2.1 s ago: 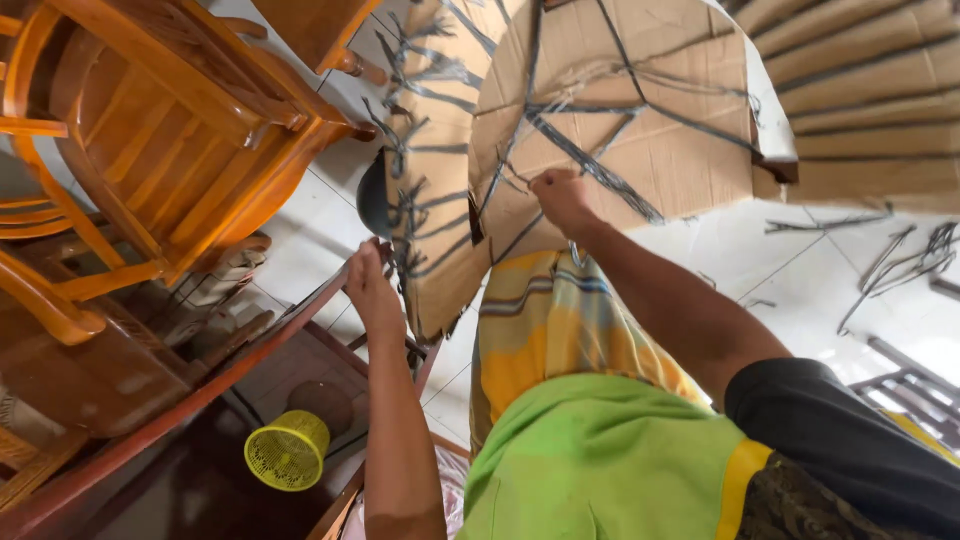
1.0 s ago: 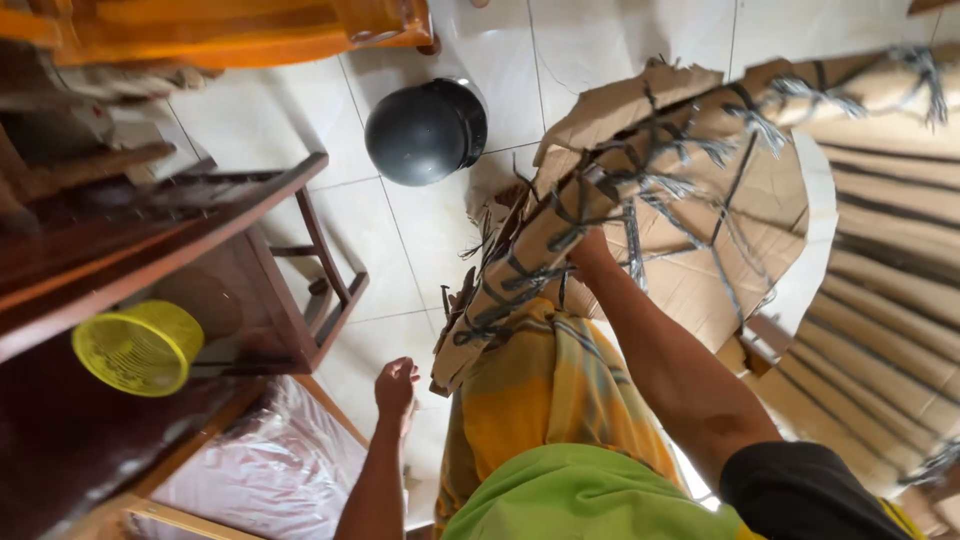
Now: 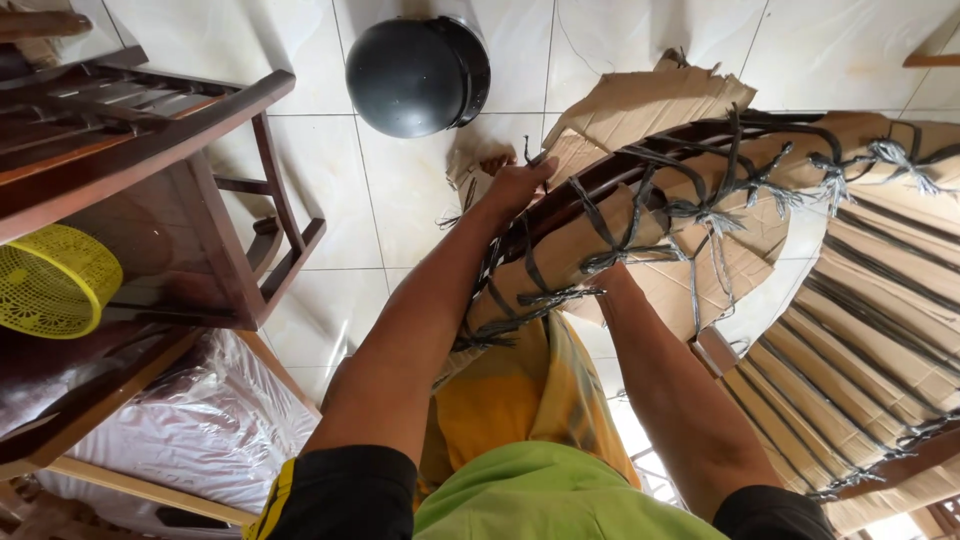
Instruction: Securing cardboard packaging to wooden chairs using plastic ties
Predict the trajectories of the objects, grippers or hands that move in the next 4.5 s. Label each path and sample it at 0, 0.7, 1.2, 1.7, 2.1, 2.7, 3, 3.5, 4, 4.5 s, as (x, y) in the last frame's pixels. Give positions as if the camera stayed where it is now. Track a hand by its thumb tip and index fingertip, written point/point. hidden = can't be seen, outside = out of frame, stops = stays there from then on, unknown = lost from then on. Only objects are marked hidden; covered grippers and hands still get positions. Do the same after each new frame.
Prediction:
gray-black plastic tie: (543, 187) (530, 183) (558, 221) (627, 314) (645, 346) (626, 300) (624, 293) (610, 304) (607, 275) (603, 280)
left hand: (558, 162)/(549, 181) (516, 147)/(531, 162) (533, 199)/(551, 203) (587, 279)/(596, 266) (608, 305)/(619, 292) (625, 291)/(626, 261) (617, 287)/(620, 276) (596, 302)/(596, 292) (606, 296)/(585, 290) (607, 291)/(579, 297)
right hand: (564, 253)/(562, 262) (574, 243)/(570, 252) (604, 266)/(589, 259) (636, 310)/(621, 313) (664, 345)/(647, 339) (635, 333)/(629, 328) (625, 327)/(618, 321) (645, 332)/(628, 318) (621, 268)/(616, 264) (599, 284)/(615, 256)

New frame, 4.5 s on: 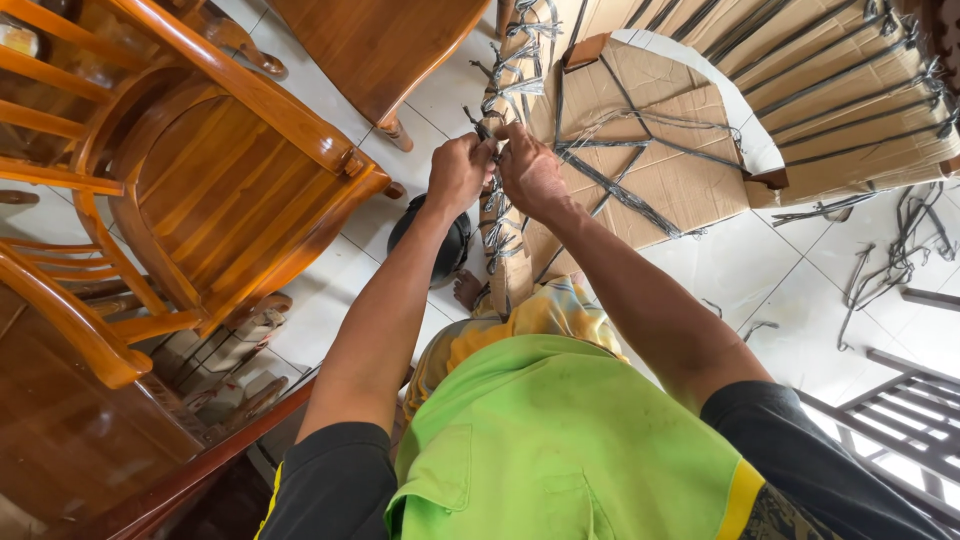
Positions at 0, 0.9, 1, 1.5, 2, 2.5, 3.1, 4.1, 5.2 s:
gray-black plastic tie: (495, 145) (480, 148) (480, 148) (486, 152) (482, 153) (490, 156) (484, 159) (502, 165) (492, 154)
left hand: (492, 142)/(494, 162) (475, 136)/(479, 158) (473, 142)/(480, 161) (482, 138)/(488, 158) (479, 143)/(484, 161) (486, 150)/(481, 164) (479, 135)/(498, 179) (478, 155)/(484, 163) (507, 167)/(501, 171)
right hand: (503, 152)/(494, 135) (478, 163)/(488, 166) (483, 161)/(489, 165) (498, 159)/(491, 154) (482, 169)/(485, 175) (491, 153)/(492, 162) (490, 150)/(491, 160) (528, 164)/(529, 176) (503, 151)/(494, 149)

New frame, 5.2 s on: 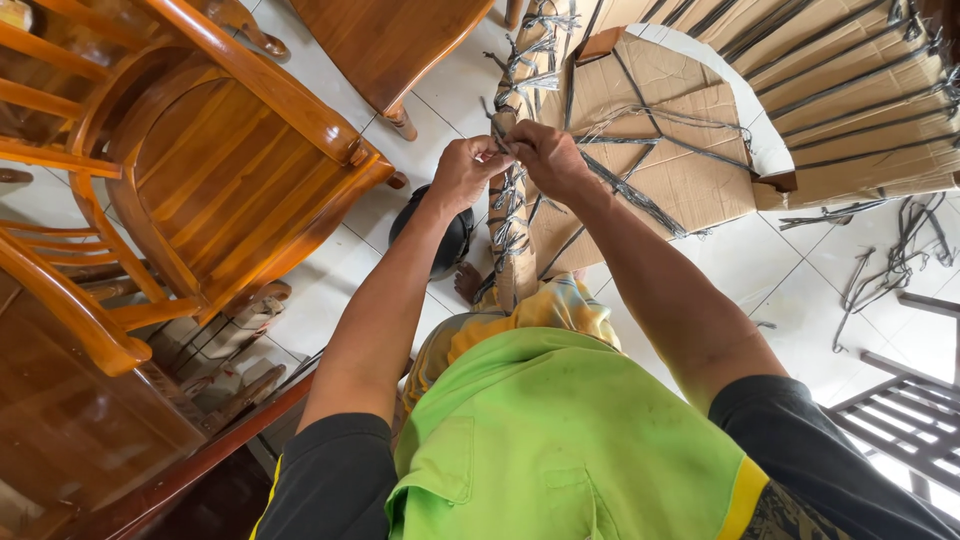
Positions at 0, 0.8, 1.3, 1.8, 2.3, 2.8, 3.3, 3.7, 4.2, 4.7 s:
left hand: (519, 162)/(512, 167) (498, 144)/(504, 152) (497, 158)/(481, 119) (492, 160)/(486, 115) (493, 155)/(495, 147) (502, 165)/(499, 159) (488, 170)/(486, 168) stops
right hand: (515, 146)/(505, 144) (503, 155)/(510, 153) (505, 150)/(507, 142) (507, 153)/(503, 152) (512, 151)/(507, 156) (511, 155)/(508, 158) (511, 155)/(514, 157) stops

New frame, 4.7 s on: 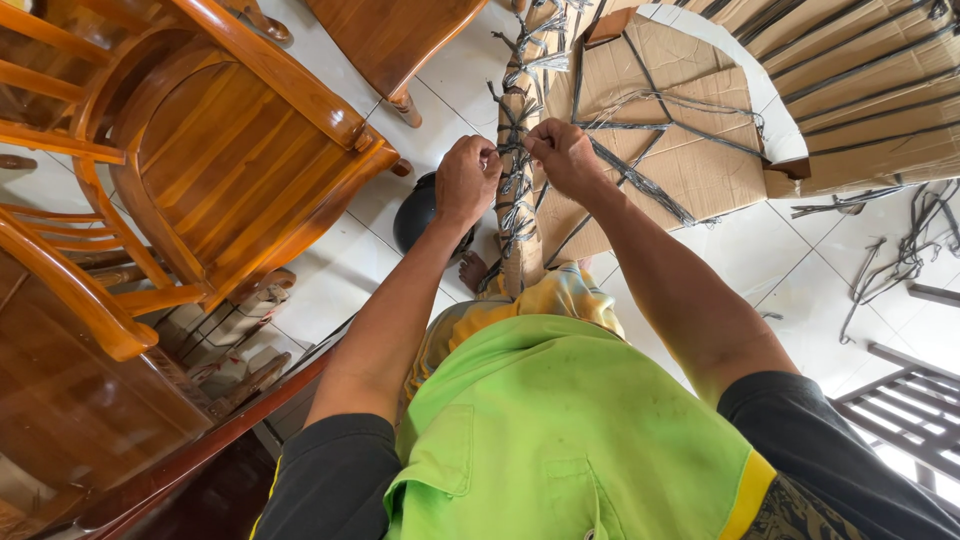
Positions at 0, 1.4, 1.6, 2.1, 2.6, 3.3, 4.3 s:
left hand: (492, 157)/(493, 156) (500, 153)/(499, 149) (502, 142)/(504, 137) (505, 146)/(507, 143) (502, 147)/(504, 143) (501, 155)/(499, 155) (501, 148)/(502, 143)

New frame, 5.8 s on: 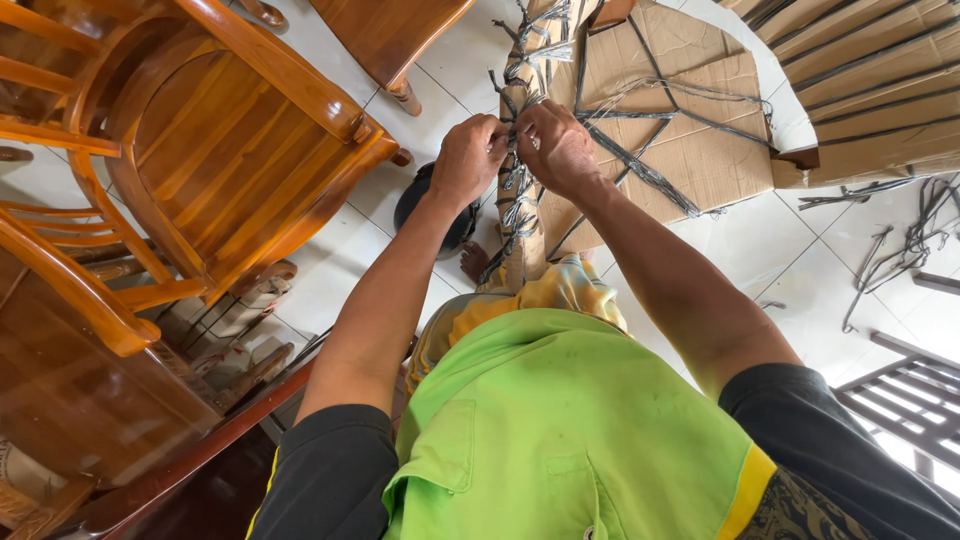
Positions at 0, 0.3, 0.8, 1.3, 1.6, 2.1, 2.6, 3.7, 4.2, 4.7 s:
left hand: (502, 137)/(505, 133) (499, 135)/(502, 132) (505, 139)/(508, 132) (505, 140)/(504, 134) (506, 124)/(506, 125) (493, 120)/(492, 122) (497, 123)/(493, 124) (486, 147)/(480, 151) (517, 125)/(517, 133) (522, 128)/(518, 133)
right hand: (524, 132)/(520, 134) (522, 134)/(517, 123) (519, 137)/(519, 130) (519, 138)/(514, 124) (521, 138)/(515, 125) (515, 128)/(515, 123) (540, 103)/(553, 111) (556, 118)/(557, 118) (534, 124)/(537, 124) (519, 109)/(524, 109)

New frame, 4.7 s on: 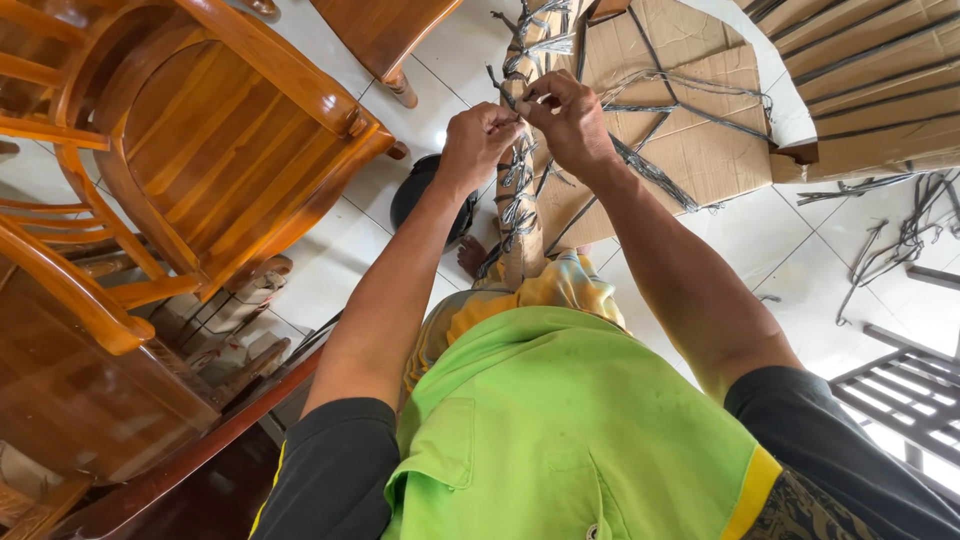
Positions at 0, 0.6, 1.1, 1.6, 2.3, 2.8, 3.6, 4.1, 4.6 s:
gray-black plastic tie: (519, 114) (512, 118) (506, 115) (505, 114) (508, 119) (505, 122) (511, 128) stops
left hand: (523, 125)/(518, 130) (517, 130)/(504, 138) (512, 117)/(505, 126) (511, 119)/(503, 120) (503, 132)/(489, 105) (499, 133)/(493, 106) (499, 142)/(500, 142) (505, 138)/(505, 139) (492, 146)/(494, 148)
right hand: (519, 106)/(525, 106) (524, 111)/(503, 99) (528, 116)/(531, 130) (516, 123)/(504, 111) (519, 123)/(516, 119) (520, 126)/(509, 127) (520, 127)/(526, 142) (517, 126)/(523, 143) (529, 123)/(540, 137)

